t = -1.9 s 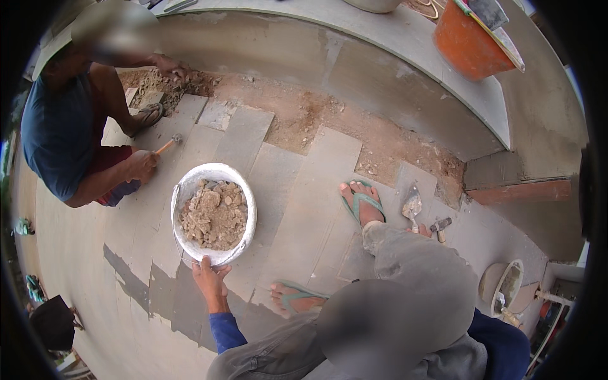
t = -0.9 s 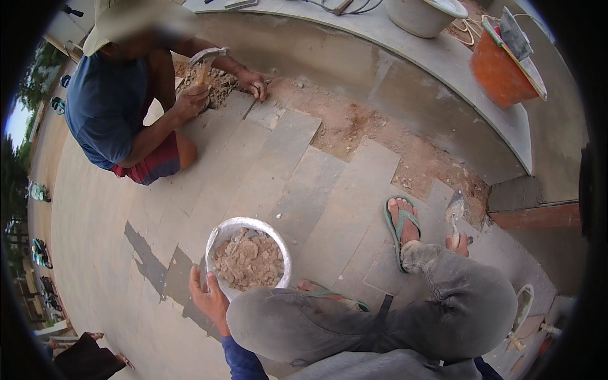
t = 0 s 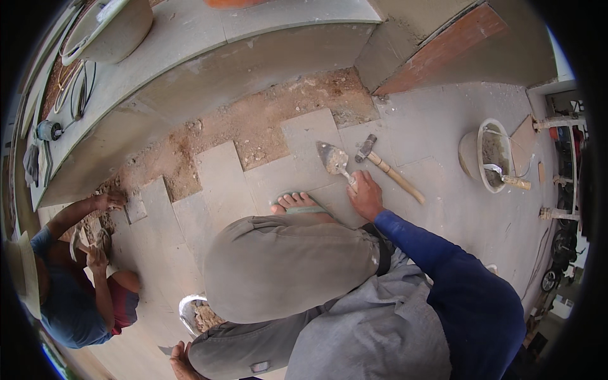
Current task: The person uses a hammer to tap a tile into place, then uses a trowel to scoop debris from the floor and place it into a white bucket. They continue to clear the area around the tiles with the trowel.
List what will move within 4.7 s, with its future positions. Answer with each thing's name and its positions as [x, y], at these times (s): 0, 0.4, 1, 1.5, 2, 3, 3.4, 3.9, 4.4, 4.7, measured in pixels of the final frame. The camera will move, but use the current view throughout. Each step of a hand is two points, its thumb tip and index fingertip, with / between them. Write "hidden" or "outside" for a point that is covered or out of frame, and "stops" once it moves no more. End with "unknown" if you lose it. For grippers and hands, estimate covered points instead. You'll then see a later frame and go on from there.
white bucket of rubble: [199, 314] [199, 314] [199, 314] [209, 323] [239, 356] hidden hidden hidden outside outside
pointed trowel with wooden handle: [337, 163] [379, 146] [370, 136] [294, 141] [400, 171] [200, 350] [169, 362] [127, 355] [106, 349] [97, 346]
left hand: [176, 355]/[178, 342] [161, 355]/[163, 341] [236, 357]/[240, 356] [196, 352]/[210, 350] outside/[259, 379] outside outside outside outside outside
right hand: [350, 187]/[355, 177] [384, 167]/[394, 159] [374, 155]/[383, 149] [313, 177]/[318, 168] [424, 195]/[434, 174] [224, 373]/[225, 350] [178, 377]/[178, 361] outside [135, 376]/[142, 371] [99, 355]/[107, 354]

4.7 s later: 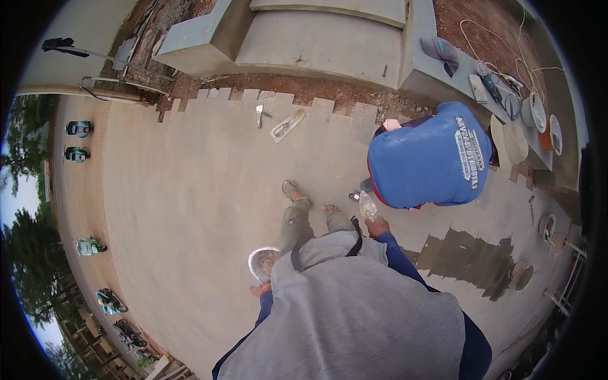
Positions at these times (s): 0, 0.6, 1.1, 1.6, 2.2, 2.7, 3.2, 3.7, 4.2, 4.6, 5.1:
white bucket of rubble: [265, 264] [237, 159] [237, 128] [248, 127] stops
pointed trowel with wooden handle: [368, 208] [354, 162] [329, 115] [349, 98] [320, 88] [337, 89] [355, 92] [345, 90] [326, 88] [325, 87] [307, 89]
left hand: [243, 284]/[256, 281] [213, 167]/[219, 170] [217, 133]/[220, 137] [217, 147]/[218, 150] [223, 105]/[221, 105] [249, 95]/[247, 95] [254, 94]/[253, 94] [252, 96]/[252, 97] [261, 92]/[260, 92] [253, 96]/[253, 96] [250, 99]/[249, 99]
right hand: [363, 219]/[372, 221] [352, 173]/[359, 171] [327, 124]/[335, 122] [345, 106]/[349, 108] [321, 93]/[325, 94] [338, 92]/[339, 95] [354, 96]/[355, 97] [343, 95]/[346, 98] [323, 93]/[329, 94] [320, 92]/[324, 93] [307, 94]/[313, 95]

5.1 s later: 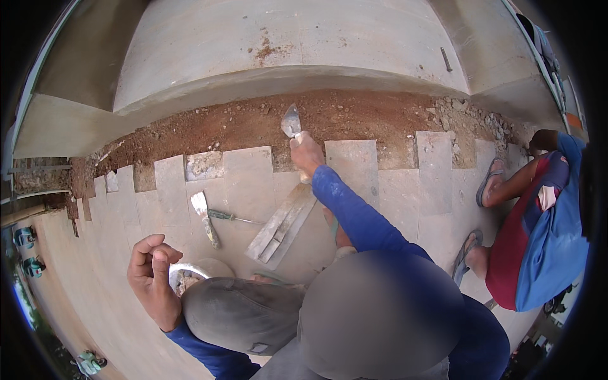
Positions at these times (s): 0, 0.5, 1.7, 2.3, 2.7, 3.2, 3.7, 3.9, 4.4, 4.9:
pointed trowel with wooden handle: [294, 126] [414, 124] [363, 112] [312, 122] [335, 119] [302, 121] [305, 123] [275, 123] [262, 126] [273, 115]
left hand: [161, 250]/[160, 239] [163, 263]/[161, 250] [151, 254]/[154, 243] [212, 237]/[205, 236] [223, 240]/[209, 241] [233, 239]/[211, 242] stops
right hand: [299, 139]/[308, 137] [395, 133]/[402, 137] [330, 130]/[348, 122] [297, 146]/[317, 131] [312, 141]/[332, 131] [289, 147]/[309, 133] [279, 149]/[302, 136] [260, 154]/[277, 137] [253, 157]/[266, 141] [282, 128]/[285, 132]

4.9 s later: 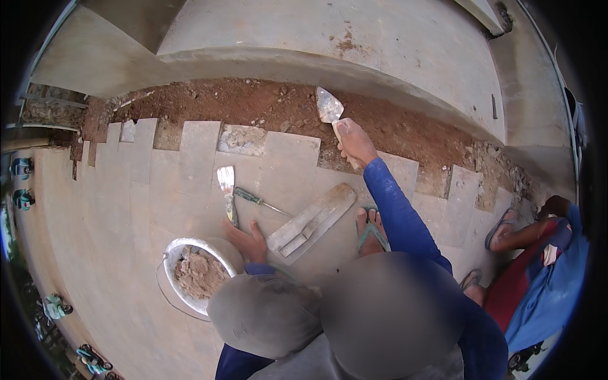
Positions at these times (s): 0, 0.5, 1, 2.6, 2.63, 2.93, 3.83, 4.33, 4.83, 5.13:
pointed trowel with wooden handle: [331, 110] [311, 105] [398, 131] [390, 145] [380, 145] [390, 143] [387, 141] [394, 144] [396, 129] [348, 144]
right hand: [338, 125]/[337, 131] [318, 114]/[318, 124] [399, 139]/[399, 145] [350, 170]/[375, 156] [344, 171]/[368, 156] [347, 169]/[373, 155] [404, 163]/[405, 152] [415, 154]/[415, 152] [409, 145]/[407, 146] [369, 149]/[369, 157]

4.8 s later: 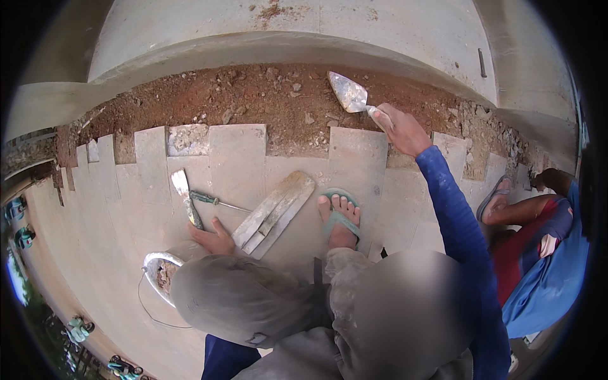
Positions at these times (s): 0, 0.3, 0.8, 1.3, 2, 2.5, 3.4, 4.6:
white bucket of rubble: [166, 275] [166, 275] [166, 275] [166, 275] [166, 275] [166, 275] hidden [185, 271]
pointed trowel with wooden handle: [352, 97] [297, 122] [307, 100] [272, 93] [236, 88] [282, 107] [455, 140] [340, 87]
left hand: [215, 219]/[189, 223] [217, 219]/[190, 223] [217, 219]/[191, 222] [219, 220]/[192, 223] [222, 219]/[195, 222] [215, 217]/[189, 221] [281, 110]/[279, 84] [178, 310]/[185, 311]
right hand: [369, 115]/[370, 114] [320, 125]/[325, 132] [332, 114]/[338, 112] [294, 98]/[301, 106] [254, 93]/[268, 90] [292, 112]/[302, 116] [434, 158]/[444, 159] [361, 97]/[372, 99]

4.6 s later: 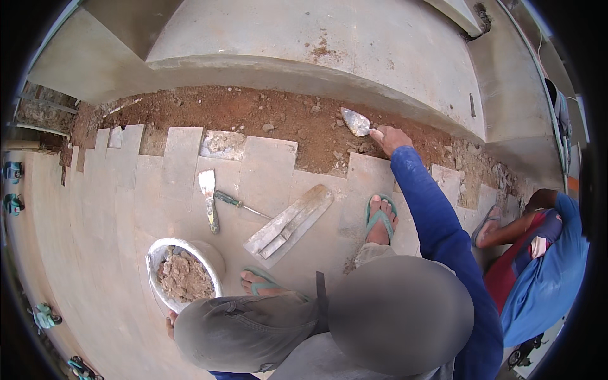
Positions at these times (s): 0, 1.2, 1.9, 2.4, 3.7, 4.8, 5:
white bucket of rubble: [184, 274] [381, 32] [413, 51] stops
pointed trowel with wooden handle: [358, 124] [390, 170] [469, 168] [483, 172] [466, 212] [464, 199] [471, 191]
left hand: [168, 312]/[173, 316] outside [454, 74]/[447, 67] unknown
right hand: [374, 133]/[382, 137] [390, 197]/[390, 196] [453, 169]/[459, 174] [474, 174]/[476, 179] [448, 195]/[452, 207] [457, 211]/[457, 214] [463, 198]/[461, 202]

